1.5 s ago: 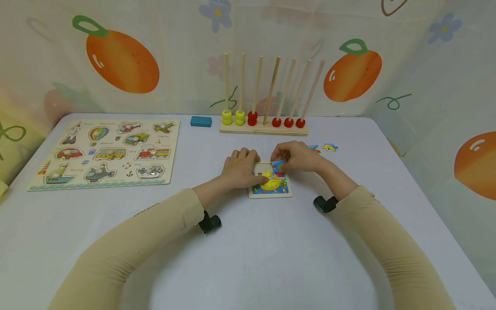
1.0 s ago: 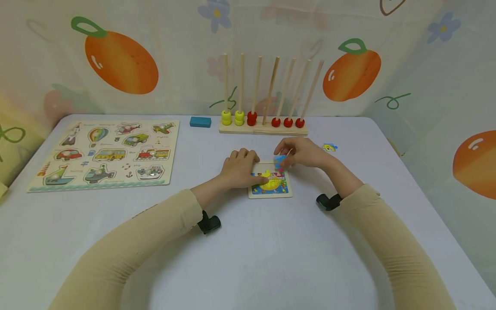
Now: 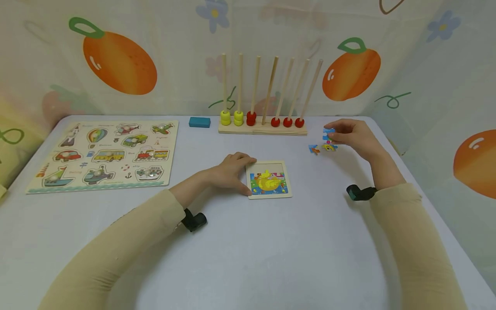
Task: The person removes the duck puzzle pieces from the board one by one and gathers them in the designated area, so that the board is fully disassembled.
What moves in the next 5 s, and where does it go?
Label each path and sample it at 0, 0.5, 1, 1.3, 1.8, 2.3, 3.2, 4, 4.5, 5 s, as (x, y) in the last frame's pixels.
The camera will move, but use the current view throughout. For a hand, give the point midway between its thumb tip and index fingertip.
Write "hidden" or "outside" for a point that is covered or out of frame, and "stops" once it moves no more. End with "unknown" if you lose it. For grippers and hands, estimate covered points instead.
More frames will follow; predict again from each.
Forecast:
blue corner puzzle piece with a red spot: (329, 135) (346, 137) (345, 144) (344, 147) stops
right hand: (322, 132) (341, 135) (339, 139) (338, 143) (339, 144) (340, 143) (316, 130) (276, 148) (259, 164) (257, 177)

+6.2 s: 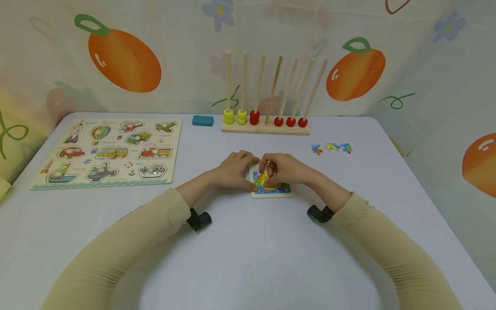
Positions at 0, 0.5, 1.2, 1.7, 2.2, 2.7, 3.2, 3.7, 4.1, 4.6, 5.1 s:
multicolored duck chest puzzle piece: (260, 177) (260, 176) (260, 176) (261, 173) (275, 156) (299, 142) (317, 145) (322, 156) (321, 160) stops
right hand: (258, 179) (257, 178) (258, 173) (259, 168) (274, 153) (298, 141) (315, 143) (320, 153) (318, 157) stops

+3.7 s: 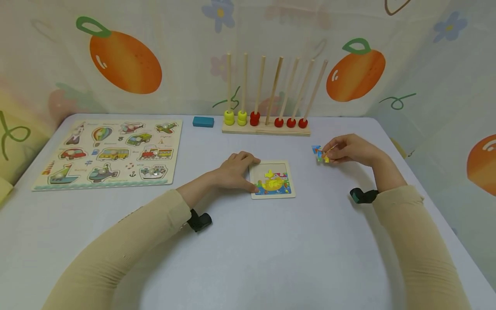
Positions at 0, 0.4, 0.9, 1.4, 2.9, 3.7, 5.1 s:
right hand: (320, 154) (319, 158) (318, 160) (318, 159) (281, 163) (268, 175) (267, 178)

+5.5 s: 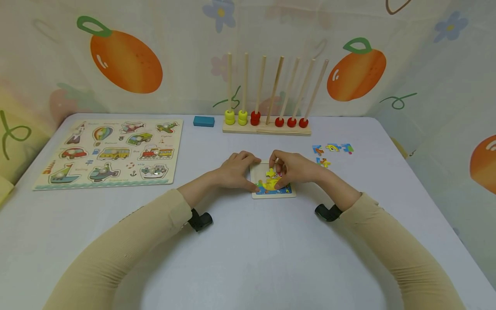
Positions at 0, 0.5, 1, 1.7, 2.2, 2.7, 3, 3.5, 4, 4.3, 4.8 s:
yellow duck body puzzle piece: (271, 176) (272, 175) (272, 174) (288, 159) (320, 148) (335, 150) (338, 154) (338, 160) stops
right hand: (268, 177) (268, 174) (267, 171) (284, 153) (316, 141) (330, 144) (332, 147) (331, 154) (331, 157) stops

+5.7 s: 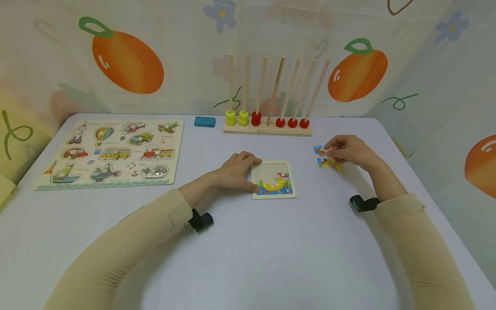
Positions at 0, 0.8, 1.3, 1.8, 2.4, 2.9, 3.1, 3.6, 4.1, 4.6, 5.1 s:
right hand: (320, 151) (294, 161) (283, 168) (276, 175) (277, 180) stops

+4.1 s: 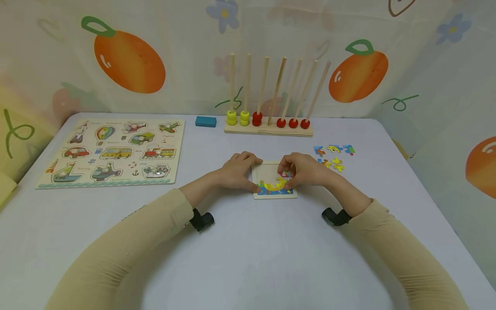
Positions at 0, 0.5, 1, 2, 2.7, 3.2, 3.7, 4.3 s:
pink and yellow duck tail puzzle piece: (284, 177) (285, 176) (284, 175) (284, 176) (284, 177) (284, 177) (287, 172) (308, 158)
left hand: (257, 175) (257, 175) (257, 175) (274, 173) stops
right hand: (277, 180) (277, 180) (277, 180) (277, 180) (277, 175) (278, 174) (281, 167) (301, 153)

